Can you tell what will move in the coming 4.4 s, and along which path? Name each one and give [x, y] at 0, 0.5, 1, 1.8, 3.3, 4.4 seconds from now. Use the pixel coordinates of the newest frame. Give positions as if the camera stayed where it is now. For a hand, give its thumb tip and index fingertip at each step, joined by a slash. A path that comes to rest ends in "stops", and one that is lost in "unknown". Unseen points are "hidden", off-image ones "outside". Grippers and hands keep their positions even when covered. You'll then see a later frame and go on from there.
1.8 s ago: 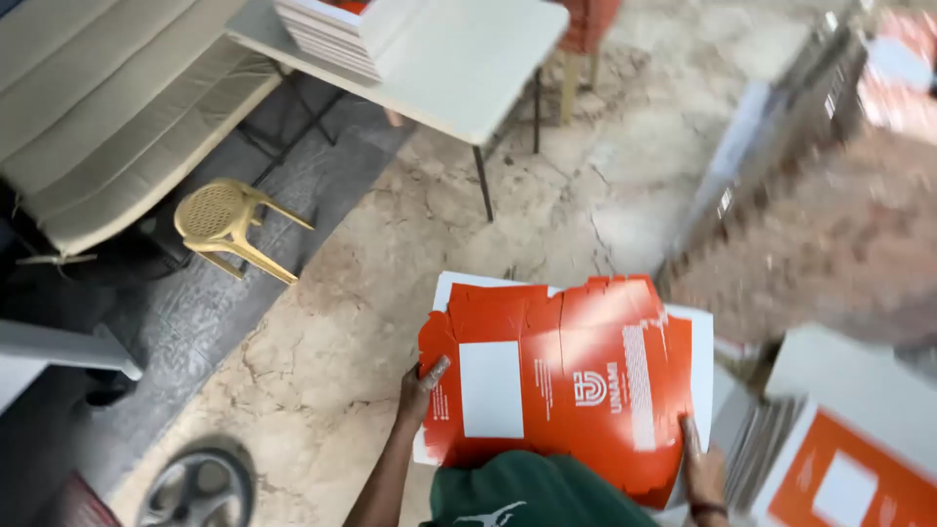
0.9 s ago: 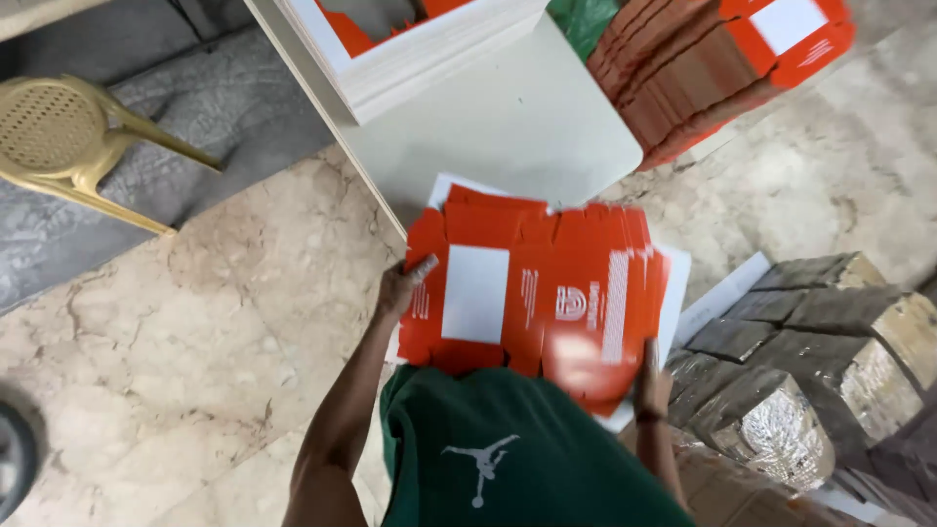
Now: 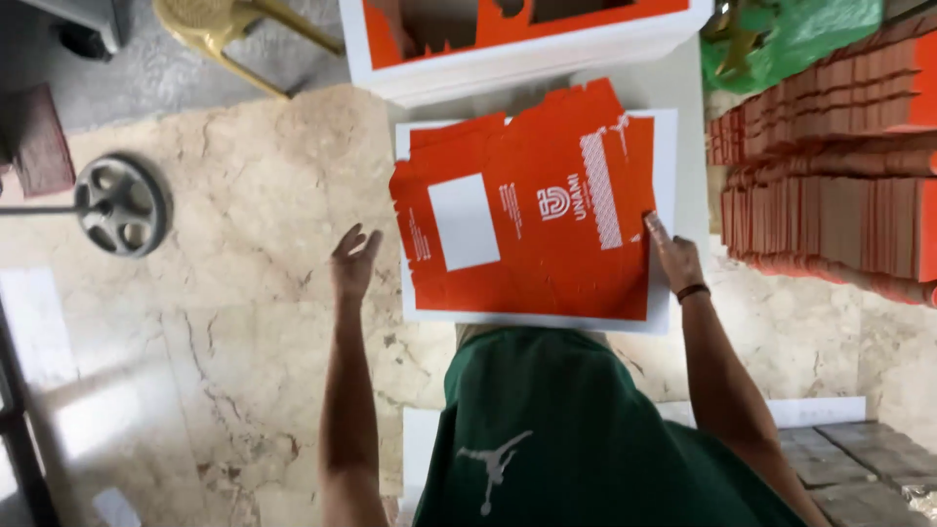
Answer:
bunch of orange die-cut box blanks: [512, 202] [515, 205] [567, 181] [516, 204] [518, 217] [572, 226]
left hand: [381, 236]/[358, 226] [428, 253]/[401, 243] [478, 176]/[463, 148] [397, 199]/[355, 191] [409, 205]/[378, 191] [400, 249]/[385, 191]
right hand: [648, 220]/[650, 245] [677, 217]/[669, 193] [606, 228]/[645, 183] [610, 190]/[642, 170] [631, 198]/[619, 175] [727, 255]/[752, 227]

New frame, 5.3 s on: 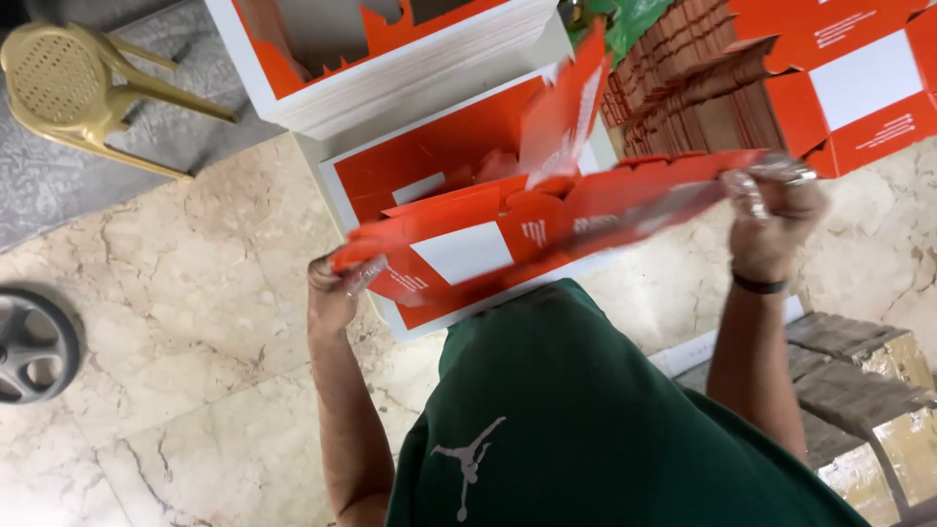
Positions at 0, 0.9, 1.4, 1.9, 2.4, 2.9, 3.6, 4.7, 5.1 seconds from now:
bunch of orange die-cut box blanks: [549, 227] [486, 250] [480, 252] [477, 256] [474, 258] [470, 255] [459, 249] [459, 271] [463, 250]
left hand: [390, 263]/[377, 243] [374, 256]/[365, 241] [379, 269]/[344, 240] [368, 269]/[332, 249] [372, 298]/[358, 274] [373, 277]/[353, 270] [379, 290]/[360, 283] [374, 299]/[352, 293] [386, 301]/[368, 289]
right hand: [717, 174]/[741, 167] [575, 177]/[572, 176] [562, 203]/[553, 194] [569, 200]/[558, 193] [558, 206]/[548, 186] [543, 147]/[541, 131] [512, 183]/[515, 154] [530, 191]/[534, 171] [532, 190]/[553, 141]

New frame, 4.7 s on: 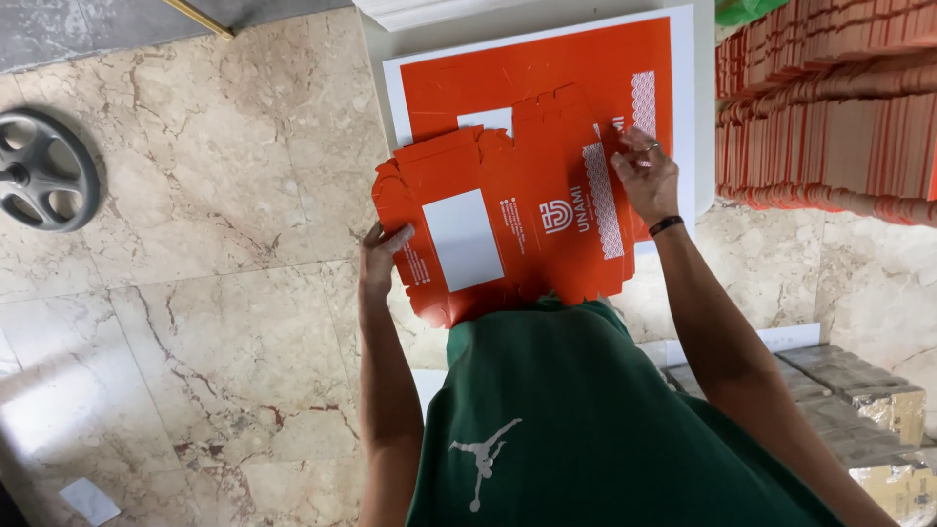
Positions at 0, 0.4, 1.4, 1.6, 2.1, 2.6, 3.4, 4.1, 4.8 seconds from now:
bunch of orange die-cut box blanks: [509, 220] [524, 201] [557, 120] [556, 126] [619, 165] outside outside outside outside
left hand: [414, 226]/[391, 213] [430, 234]/[414, 217] [408, 160]/[376, 120] [399, 164]/[393, 160] [444, 170]/[420, 126] [749, 89]/[760, 55] outside outside [557, 166]/[534, 131]
right hand: [615, 153]/[627, 130] [622, 154]/[666, 103] [701, 159]/[761, 102] [734, 159]/[857, 76] [493, 185]/[496, 179] outside outside outside [804, 216]/[813, 209]

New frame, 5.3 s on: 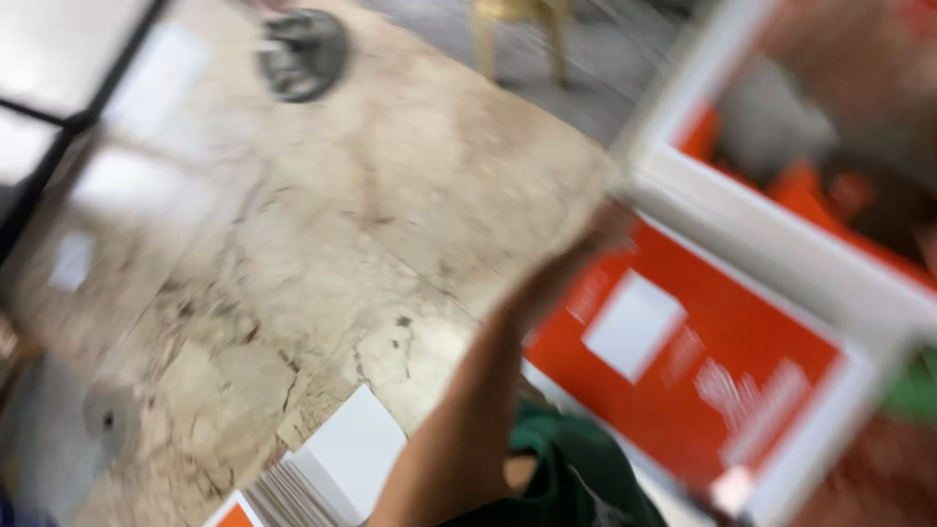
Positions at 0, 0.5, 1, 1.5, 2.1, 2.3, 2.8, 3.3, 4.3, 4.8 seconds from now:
stack of white-bordered orange printed sheets: [685, 359] [673, 352] [661, 334] [665, 333] [670, 331] [669, 332] [669, 316] stops
thin batch of white-bordered orange printed sheets: hidden hidden hidden hidden [670, 331] [671, 331] [665, 338] [677, 356] [648, 372] [653, 375]
left hand: [640, 236]/[627, 195] [630, 250]/[630, 214] [613, 233]/[616, 205] [621, 224]/[622, 201] [630, 213]/[632, 204] [605, 213]/[600, 217] [542, 295]/[548, 267] [586, 367]/[585, 315] [685, 451]/[687, 385] [714, 463]/[727, 384]
right hand: [700, 443]/[720, 445] [733, 479]/[730, 522] [721, 481]/[734, 496] [720, 484]/[732, 494] [717, 482]/[736, 495] [718, 483]/[735, 494] [720, 481]/[733, 491] [725, 487]/[739, 491] [705, 510]/[697, 516] [718, 526]/[700, 525]

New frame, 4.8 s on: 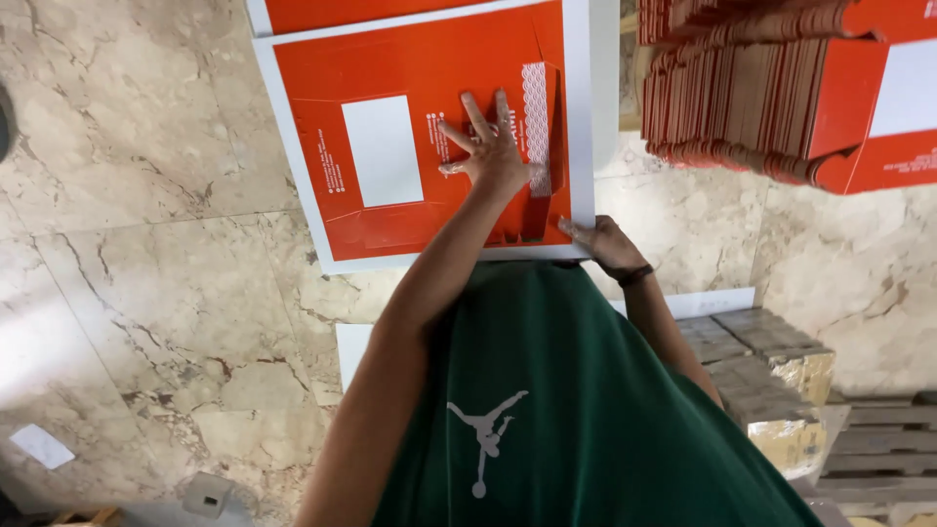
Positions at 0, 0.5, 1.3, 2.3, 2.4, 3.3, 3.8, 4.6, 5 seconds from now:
thin batch of white-bordered orange printed sheets: [432, 135] [430, 124] [429, 120] [414, 111] [416, 103] [441, 129] [449, 133] [455, 134] [450, 141]
left hand: [540, 166]/[498, 85] [484, 49]/outside [509, 155]/[530, 68] [408, 196]/[469, 169] [405, 206]/[472, 182] [455, 193]/[513, 157] [441, 184]/[499, 163] [404, 213]/[453, 172] [401, 213]/[449, 175]
right hand: [560, 217]/[556, 226] [594, 69]/[572, 44] [600, 44]/outside [465, 225]/[467, 210] [464, 211]/[459, 211] [473, 209]/[471, 218] [482, 213]/[478, 214] [587, 188]/[577, 206] [581, 188]/[574, 202]

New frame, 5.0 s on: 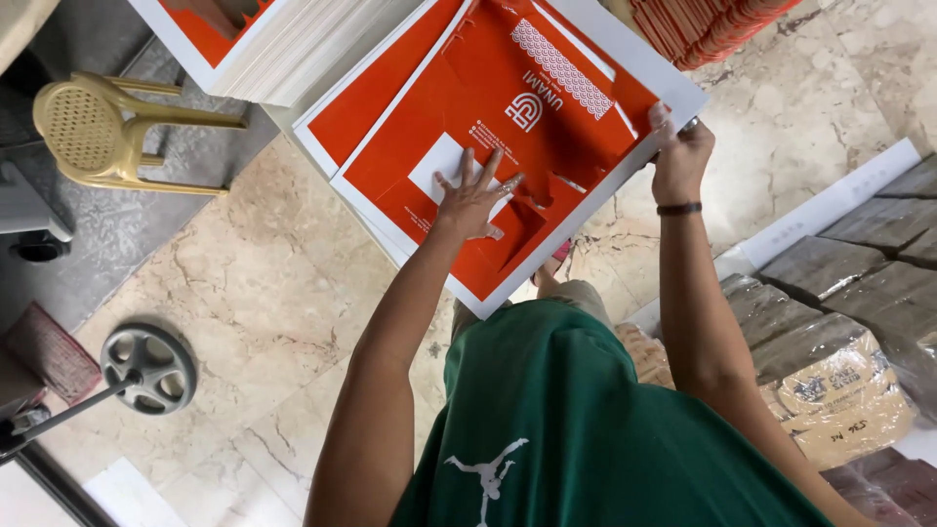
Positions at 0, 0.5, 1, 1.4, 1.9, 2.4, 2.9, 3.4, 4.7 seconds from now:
thin batch of white-bordered orange printed sheets: [509, 146] [501, 156] [494, 153] [503, 148] [506, 136] [517, 173] [491, 193] [486, 175] [458, 151]
left hand: [499, 233]/[523, 177] [473, 274]/[483, 206] [471, 257]/[488, 193] [467, 247]/[476, 173] [453, 152]/[432, 108] [444, 149]/[428, 119] [443, 267]/[437, 261] [549, 245]/[545, 239] [573, 129]/[565, 83]
right hand: [650, 108]/[651, 126] [504, 263]/[503, 272] [488, 259]/[488, 258] [497, 262]/[504, 259] [501, 254]/[510, 258] [557, 254]/[577, 253] [618, 181]/[615, 181] [573, 50]/[576, 37] [581, 114]/[614, 123]

